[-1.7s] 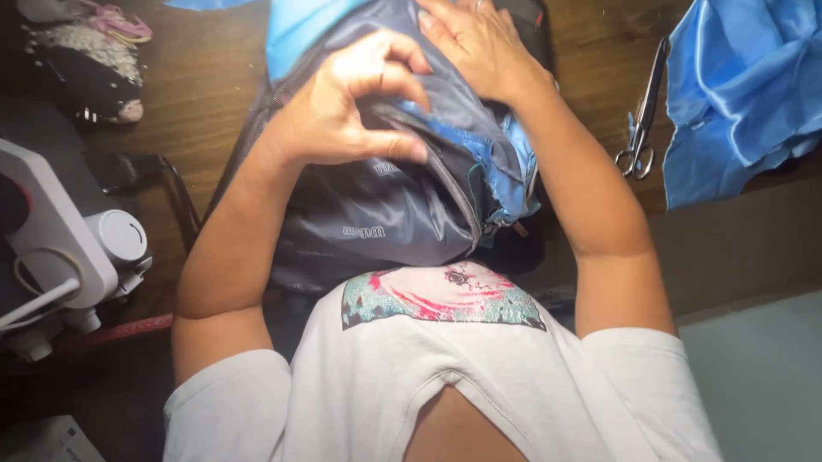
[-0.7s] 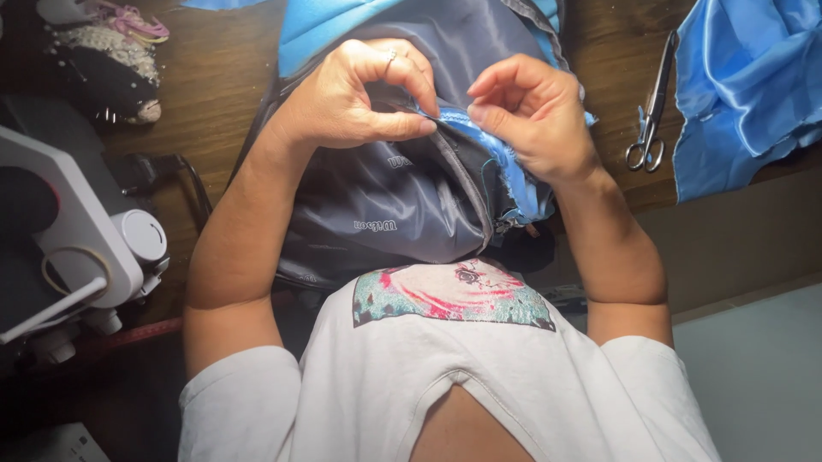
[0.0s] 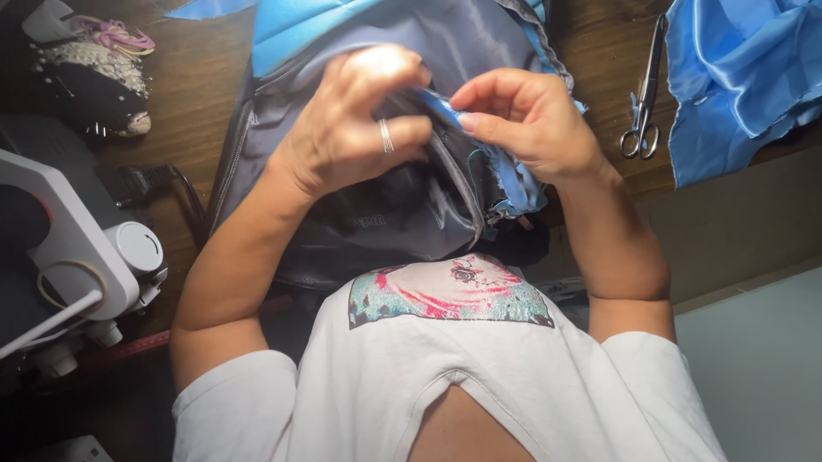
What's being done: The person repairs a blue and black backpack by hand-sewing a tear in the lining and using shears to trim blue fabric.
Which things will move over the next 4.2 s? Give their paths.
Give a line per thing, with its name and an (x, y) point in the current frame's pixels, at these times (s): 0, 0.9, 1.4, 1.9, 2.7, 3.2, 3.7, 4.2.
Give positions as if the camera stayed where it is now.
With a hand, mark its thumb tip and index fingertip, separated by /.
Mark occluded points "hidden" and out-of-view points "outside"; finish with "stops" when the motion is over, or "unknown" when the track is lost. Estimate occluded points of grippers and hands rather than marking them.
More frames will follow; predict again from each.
blue and black backpack with gray lining: (398, 148) (393, 144) (384, 154) (383, 155) (373, 153) (379, 145) (374, 150) (381, 145)
left hand: (436, 151)/(425, 128) (420, 144)/(418, 155) (418, 119)/(392, 130) (411, 123)/(421, 117) (415, 125)/(421, 110) (406, 113)/(408, 101) (408, 108)/(403, 107) (408, 132)/(403, 123)
right hand: (461, 123)/(454, 104) (453, 109)/(484, 97) (479, 112)/(455, 113) (465, 131)/(468, 140) (465, 146)/(462, 134) (486, 120)/(468, 124) (459, 125)/(461, 111) (452, 104)/(449, 105)

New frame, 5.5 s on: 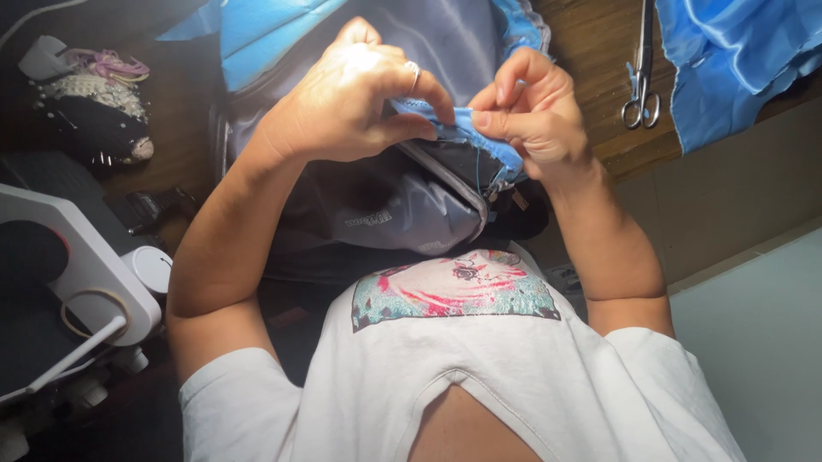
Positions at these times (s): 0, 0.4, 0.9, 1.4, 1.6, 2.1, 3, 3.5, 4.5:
left hand: (433, 132)/(443, 120) (436, 133)/(445, 109) (438, 134)/(436, 116) (439, 103)/(426, 100) (434, 130)/(440, 107) (438, 125)/(408, 111) (433, 146)/(420, 92) (416, 136)/(424, 82) (430, 136)/(424, 77)
right hand: (474, 115)/(506, 99) (464, 135)/(471, 126) (472, 128)/(476, 131) (465, 124)/(466, 122) (465, 123)/(467, 128) (465, 130)/(461, 126) (461, 120)/(457, 108) (440, 127)/(447, 125) (453, 121)/(447, 114)

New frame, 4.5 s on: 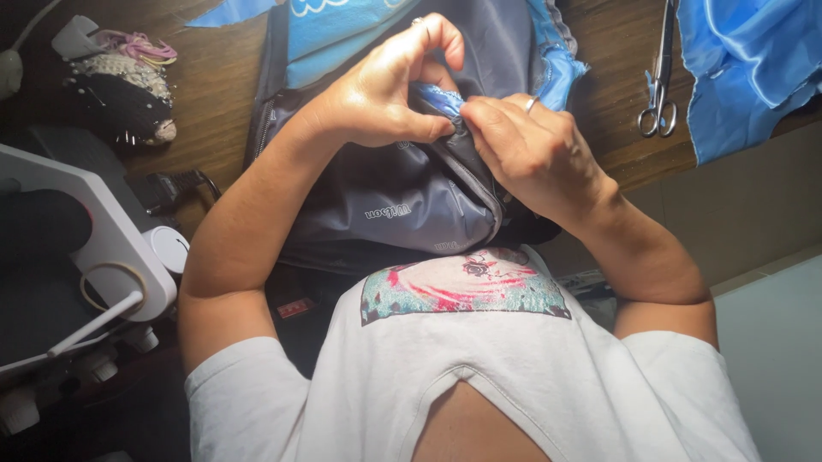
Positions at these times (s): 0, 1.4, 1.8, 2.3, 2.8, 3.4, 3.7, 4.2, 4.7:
blue and black backpack with gray lining: (411, 144) (416, 145) (414, 139) (409, 128) (410, 133) (408, 131) (411, 132) (412, 129) (403, 127)
metal shears: (661, 74) (661, 74) (661, 74) (661, 74) (661, 74) (661, 74) (661, 74) (661, 74) (646, 95)
left hand: (450, 130)/(448, 70) (456, 132)/(452, 57) (454, 133)/(461, 54) (446, 121)/(441, 126) (441, 126)/(441, 137) (437, 68)/(429, 80) (436, 69)/(433, 73) (426, 81)/(427, 46) (415, 79)/(405, 45)
right hand: (475, 115)/(469, 108) (474, 107)/(474, 104) (465, 100)/(471, 91) (471, 101)/(463, 106) (466, 125)/(465, 116) (488, 126)/(493, 89) (472, 110)/(479, 104) (594, 55)/(590, 45) (638, 145)/(633, 132)

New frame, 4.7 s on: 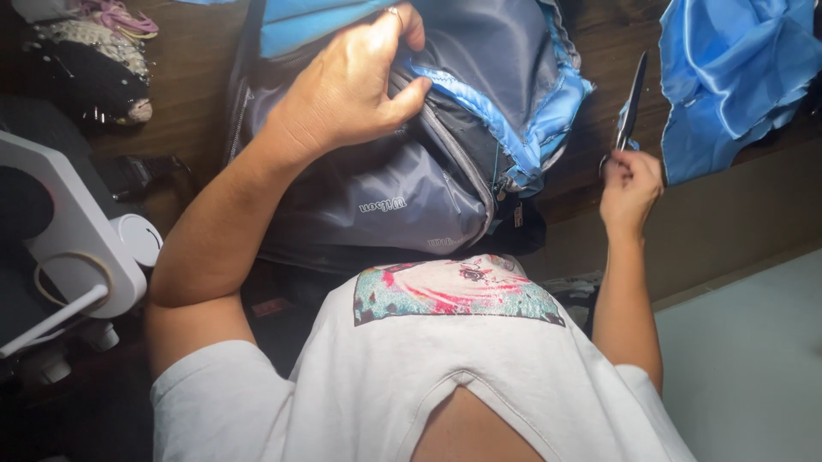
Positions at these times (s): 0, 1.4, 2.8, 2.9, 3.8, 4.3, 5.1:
metal shears: (628, 118) (515, 131) (515, 126) (515, 126) (511, 118) (508, 114) (509, 110)
left hand: (421, 84)/(413, 49) (426, 62)/(424, 60) (427, 61)/(423, 61) (426, 60)/(422, 60) (415, 42)/(412, 49) stops
right hand: (617, 165)/(614, 152) (571, 172)/(568, 161) (565, 156)/(557, 143) (563, 157)/(560, 148) (559, 147)/(552, 137) (557, 142)/(553, 137) (545, 146)/(534, 129)

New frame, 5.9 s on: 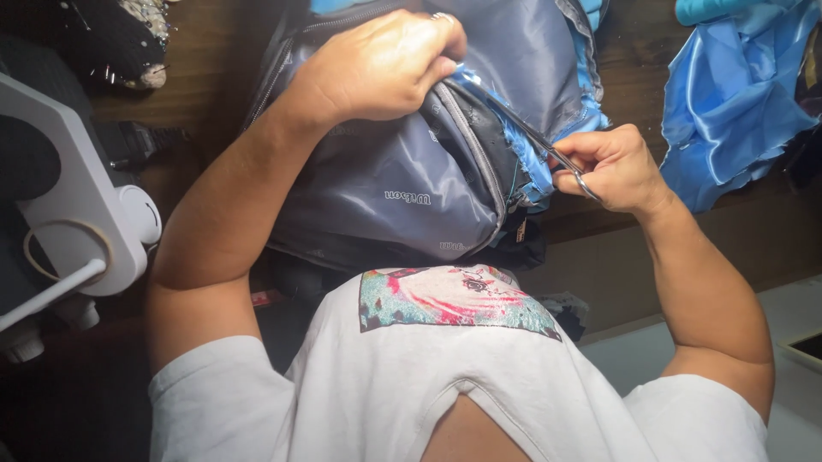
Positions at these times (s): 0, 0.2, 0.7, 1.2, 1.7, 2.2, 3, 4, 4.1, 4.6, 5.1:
metal shears: (529, 133) (525, 142) (523, 139) (524, 135) (522, 129) (517, 123) (519, 122) (525, 119) (523, 118) (508, 99) (508, 98)
left hand: (449, 64)/(447, 59) (450, 72)/(440, 72) (447, 65)/(441, 66) (445, 54)/(435, 60) (447, 53)/(441, 60) (442, 49)/(437, 62) (446, 41)/(440, 51) (449, 53)/(441, 52) (452, 52)/(446, 51) (460, 48)/(452, 50) (456, 41)/(447, 45)
right hand: (554, 180)/(544, 161) (563, 178)/(552, 160) (562, 172)/(548, 157) (559, 169)/(553, 150) (563, 161)/(552, 148) (559, 153)/(543, 136) (562, 151)/(553, 139) (568, 152)/(560, 138) (565, 150)/(559, 136) (544, 132)/(538, 118) (547, 131)/(537, 113)

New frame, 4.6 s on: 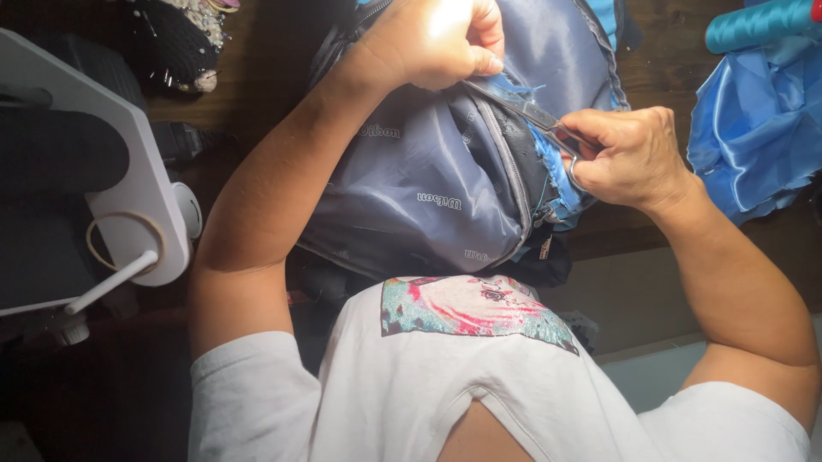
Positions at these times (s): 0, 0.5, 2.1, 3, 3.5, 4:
blue and black backpack with gray lining: (459, 139) (457, 138) (507, 154) (511, 138) (517, 136) (530, 137)
metal shears: (537, 117) (537, 116) (630, 184) (646, 179) stops
left hand: (496, 66)/(488, 68) (492, 59)/(483, 62) (546, 103)/(549, 104) (542, 143)/(507, 141) (556, 144)/(525, 147) (549, 129)/(540, 135)
right hand: (571, 151)/(567, 136) (574, 149)/(565, 132) (612, 220)/(626, 209) (581, 166)/(577, 162) (585, 123)/(575, 145) (572, 170)/(599, 153)

